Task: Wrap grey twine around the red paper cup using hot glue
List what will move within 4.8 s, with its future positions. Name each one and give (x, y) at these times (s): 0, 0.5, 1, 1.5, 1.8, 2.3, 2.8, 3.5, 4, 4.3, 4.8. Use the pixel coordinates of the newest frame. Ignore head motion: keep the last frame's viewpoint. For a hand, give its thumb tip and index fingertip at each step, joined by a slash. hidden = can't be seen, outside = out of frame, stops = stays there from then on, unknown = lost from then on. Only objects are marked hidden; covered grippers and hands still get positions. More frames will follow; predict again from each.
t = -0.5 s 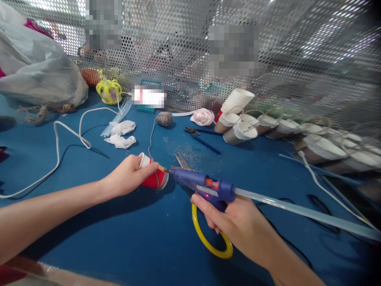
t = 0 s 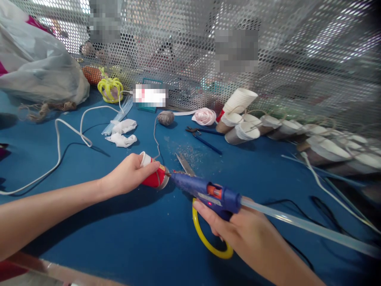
blue hot glue gun: (205, 191) (206, 193) (206, 195) (205, 199) (205, 201) (203, 204) (201, 205) (204, 185) (199, 180) (203, 183) (200, 180)
right hand: (199, 203)/(204, 220) (199, 201)/(207, 227) (202, 204)/(202, 220) (202, 205)/(198, 213) (200, 205)/(196, 212) (201, 205)/(195, 213) (193, 214)/(197, 219) (198, 200)/(197, 212) (190, 189)/(194, 205) (191, 191)/(204, 214) (192, 190)/(198, 208)

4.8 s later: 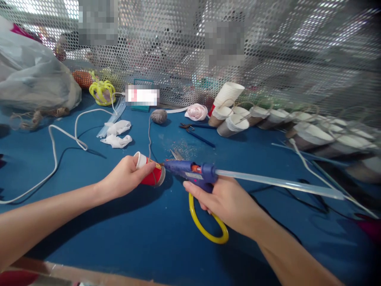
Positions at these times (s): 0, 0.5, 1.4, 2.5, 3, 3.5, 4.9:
red paper cup: (151, 172) (150, 171) (157, 180) (157, 185) stops
blue hot glue gun: (192, 172) (203, 177) (218, 159) stops
grey twine: (149, 141) (149, 141) (149, 141) (183, 155) (179, 155) (172, 155) (170, 154)
left hand: (156, 164)/(155, 174) (155, 161)/(148, 176) (162, 182)/(157, 193) (166, 175)/(163, 184) (166, 185)/(163, 192) (161, 191)/(147, 205) (158, 194)/(141, 207)
right hand: (186, 182)/(193, 199) (196, 189)/(201, 199) (166, 156)/(168, 168) (181, 136)/(185, 146) (175, 142)/(178, 153) (168, 151)/(172, 160) (164, 157)/(170, 166)

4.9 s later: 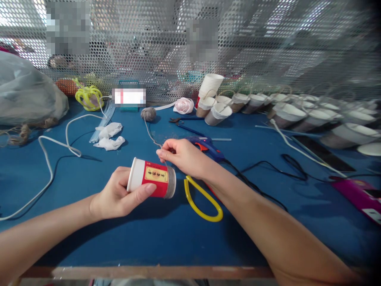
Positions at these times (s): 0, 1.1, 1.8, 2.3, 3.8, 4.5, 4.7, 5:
red paper cup: (152, 179) (145, 167) (146, 165) (148, 170) (145, 167) stops
blue hot glue gun: (208, 147) (208, 147) (208, 147) (208, 147) (211, 135) (193, 171) stops
grey twine: (161, 149) (150, 145) (150, 147) (142, 140) stops
left hand: (153, 185)/(139, 199) (146, 150)/(150, 159) (153, 162)/(159, 161) (155, 161)/(155, 166) (153, 165)/(151, 170) (152, 164)/(152, 171) stops
right hand: (156, 151)/(163, 159) (160, 150)/(161, 153) (158, 164)/(167, 165) (165, 178)/(171, 176) (201, 151)/(204, 155) (186, 182)/(197, 195) (184, 184)/(191, 191) (182, 181)/(194, 190)

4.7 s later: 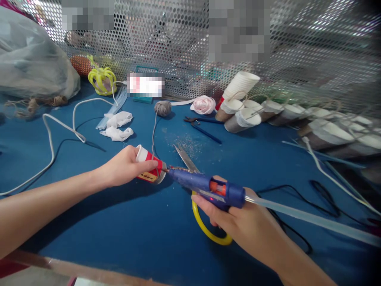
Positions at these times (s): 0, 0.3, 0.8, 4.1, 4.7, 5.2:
blue hot glue gun: (208, 185) (208, 185) (208, 191) (208, 186) (208, 194) (203, 177)
right hand: (195, 196)/(201, 205) (193, 193)/(205, 205) (195, 198)/(202, 203) (195, 194)/(199, 199) (198, 196)/(197, 206) (207, 186)/(185, 187)

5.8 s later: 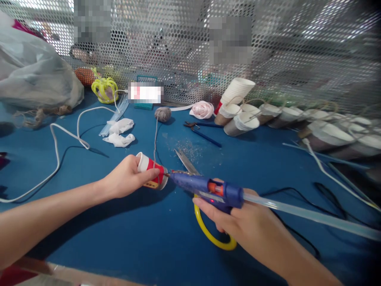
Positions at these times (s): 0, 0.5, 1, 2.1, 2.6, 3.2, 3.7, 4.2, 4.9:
red paper cup: (153, 172) (152, 171) (156, 171) (160, 185) (162, 190) (162, 191) (160, 185) (158, 182) (156, 165)
blue hot glue gun: (207, 188) (208, 193) (219, 144) hidden hidden (221, 155) stops
grey twine: (155, 142) (155, 142) (155, 142) (189, 152) (184, 151) (172, 156) (167, 155) (166, 153) (164, 139)
left hand: (161, 171)/(160, 179) (161, 168)/(157, 177) (162, 179)/(157, 189) (168, 184)/(164, 188) (167, 199)/(168, 206) (164, 206)/(148, 214) (165, 196)/(159, 206) (166, 180)/(163, 183) (163, 177)/(168, 173)
right hand: (200, 195)/(195, 204) (200, 202)/(203, 206) (212, 145)/(217, 157) (191, 136)/(192, 145) (183, 141)/(185, 152) (171, 155)/(174, 165) (166, 159)/(172, 169) (164, 160)/(171, 170) (173, 159)/(179, 167)

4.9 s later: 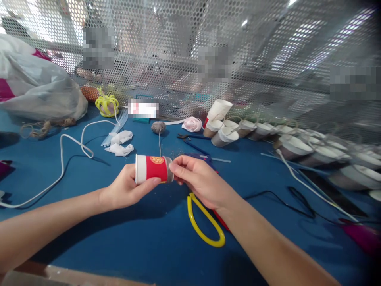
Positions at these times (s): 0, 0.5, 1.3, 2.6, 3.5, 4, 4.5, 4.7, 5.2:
red paper cup: (154, 169) (156, 177) (155, 180) (153, 177) stops
blue hot glue gun: (204, 159) (204, 159) (204, 159) (199, 182) (196, 190) (197, 189) (197, 184) (198, 188) (195, 195)
left hand: (161, 179)/(165, 177) (163, 174)/(162, 176) (162, 176)/(158, 182) (158, 176)/(156, 181) (159, 173)/(160, 179) (158, 174)/(160, 180) unknown
right hand: (168, 164)/(173, 171) (180, 168)/(174, 169) (209, 156)/(207, 156) (191, 194)/(205, 210) (193, 201)/(194, 207) (193, 200)/(194, 209) (191, 194)/(205, 212) (193, 197)/(199, 211) (190, 205)/(192, 210)

